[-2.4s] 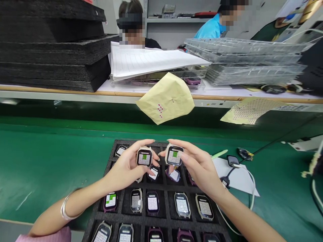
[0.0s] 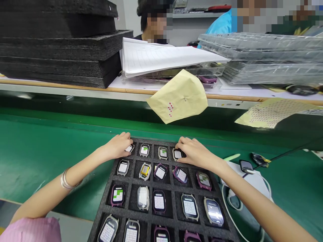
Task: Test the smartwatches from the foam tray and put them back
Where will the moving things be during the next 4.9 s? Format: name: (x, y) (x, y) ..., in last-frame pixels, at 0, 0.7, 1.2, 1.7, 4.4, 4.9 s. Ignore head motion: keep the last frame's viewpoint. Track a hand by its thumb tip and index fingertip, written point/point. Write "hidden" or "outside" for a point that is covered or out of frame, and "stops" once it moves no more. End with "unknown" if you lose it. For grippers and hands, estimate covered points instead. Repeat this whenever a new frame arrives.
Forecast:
beige smartwatch: (129, 148) (131, 150) (154, 144) (153, 153) hidden hidden
beige smartwatch: (178, 154) (200, 144) (191, 143) (182, 150) hidden hidden
left hand: (127, 151)/(130, 148) (130, 153)/(135, 147) (151, 144)/(155, 138) (150, 138)/(156, 144) unknown
right hand: (178, 159)/(175, 153) (204, 146)/(191, 135) (184, 152)/(185, 131) (180, 143)/(175, 137) unknown

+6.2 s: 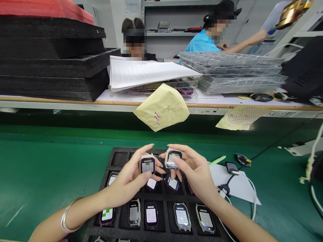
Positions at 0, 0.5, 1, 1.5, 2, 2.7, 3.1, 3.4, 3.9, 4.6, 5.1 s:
beige smartwatch: (147, 165) (142, 159) (141, 159) (140, 158) (139, 156) (124, 155) (125, 155) (124, 154) (118, 158) stops
beige smartwatch: (174, 159) (169, 156) (170, 158) (169, 161) (166, 162) stops
purple smartwatch: hidden hidden hidden hidden hidden hidden (189, 158) (191, 161) (189, 161) (188, 155) (178, 148)
beige smartwatch: (113, 179) (113, 179) (113, 179) (113, 179) (113, 179) (113, 179) (113, 179) (113, 179) (113, 179) (111, 180) (138, 156)
left hand: (153, 170)/(155, 145) (150, 168)/(149, 137) (150, 167)/(149, 137) (147, 157)/(148, 140) (149, 165)/(148, 137) (130, 163)/(130, 139) (131, 163)/(131, 141) (127, 160)/(128, 149) (113, 170)/(117, 162) (112, 186)/(113, 176) (141, 169)/(144, 148)
right hand: (172, 155)/(168, 146) (168, 163)/(166, 142) (172, 159)/(167, 143) (173, 156)/(163, 147) (166, 170)/(162, 147) (166, 163)/(161, 152) (175, 157)/(172, 152) (186, 162)/(181, 155) (185, 164)/(181, 157) (185, 149)/(175, 146) (172, 158)/(164, 139)

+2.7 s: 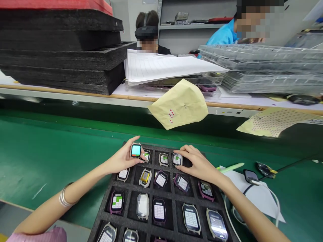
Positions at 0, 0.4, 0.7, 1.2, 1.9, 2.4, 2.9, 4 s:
beige smartwatch: (136, 151) (137, 151) (135, 150) (129, 152) stops
purple smartwatch: hidden (201, 161) (202, 165) (200, 165) (202, 158) (192, 150) (179, 160) (181, 164)
beige smartwatch: (123, 174) (123, 174) (123, 174) (123, 174) (123, 173) (154, 154) (154, 155) (153, 161)
left hand: (142, 159)/(142, 135) (143, 159)/(143, 137) (138, 156)/(140, 145) (124, 164)/(128, 157) (123, 178)/(123, 169) (157, 167)/(159, 146) (153, 172)/(161, 152) (157, 168)/(161, 144)
right hand: (177, 163)/(172, 152) (188, 159)/(185, 153) (200, 165)/(194, 158) (198, 167)/(194, 159) (202, 151)/(189, 147) (191, 159)/(181, 138) (174, 170)/(177, 148) (181, 163)/(176, 150)

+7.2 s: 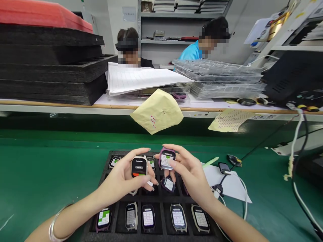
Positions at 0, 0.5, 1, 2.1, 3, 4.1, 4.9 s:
purple smartwatch: (167, 159) (170, 161) (167, 161) (164, 163) (181, 163) stops
beige smartwatch: (139, 167) (137, 163) (136, 161) (134, 163) (111, 182) (109, 180) (109, 180)
beige smartwatch: (131, 185) (131, 185) (131, 185) (131, 185) (131, 185) (134, 181) (134, 174)
purple smartwatch: (169, 184) (169, 184) (169, 184) (169, 184) (169, 184) (164, 182) (167, 169)
left hand: (153, 178)/(151, 150) (146, 162)/(149, 145) (148, 171)/(147, 143) (146, 176)/(147, 146) (115, 188)/(119, 175) (126, 185)/(136, 188) (133, 186)/(138, 158)
right hand: (168, 158)/(163, 146) (166, 158)/(162, 149) (163, 164)/(159, 147) (159, 171)/(157, 150) (179, 169)/(175, 158) (166, 192)/(159, 176) (167, 175)/(162, 161)

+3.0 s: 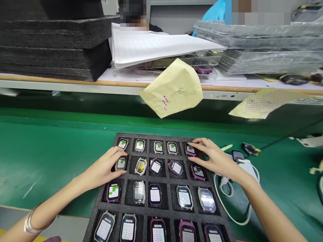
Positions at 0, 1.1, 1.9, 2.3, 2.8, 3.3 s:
beige smartwatch: (141, 166) (143, 164) (144, 158) (150, 148) (153, 146) (148, 146)
purple smartwatch: (176, 167) (174, 167) (181, 155) (177, 144) (180, 145) (180, 147)
left hand: (125, 168)/(128, 157) (135, 167)/(145, 170) (143, 169)/(148, 142) (150, 160)/(157, 141) (149, 146)/(158, 135) (153, 142)/(157, 131)
right hand: (190, 155)/(187, 144) (176, 176)/(169, 161) (182, 162)/(175, 147) (175, 151)/(173, 132) (181, 139)/(175, 135) (183, 138)/(176, 135)

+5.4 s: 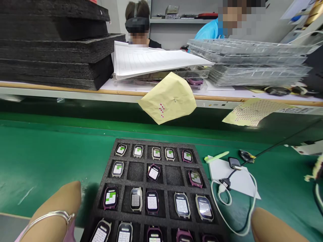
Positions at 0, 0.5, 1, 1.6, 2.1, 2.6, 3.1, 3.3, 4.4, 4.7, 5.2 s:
beige smartwatch: hidden hidden hidden (150, 162) (148, 157) (145, 157) (142, 155) (143, 154) (137, 171) (137, 172) (138, 174)
purple smartwatch: hidden hidden (176, 151) (177, 156) (177, 155) (177, 156) (174, 157) (174, 156) (174, 175) stops

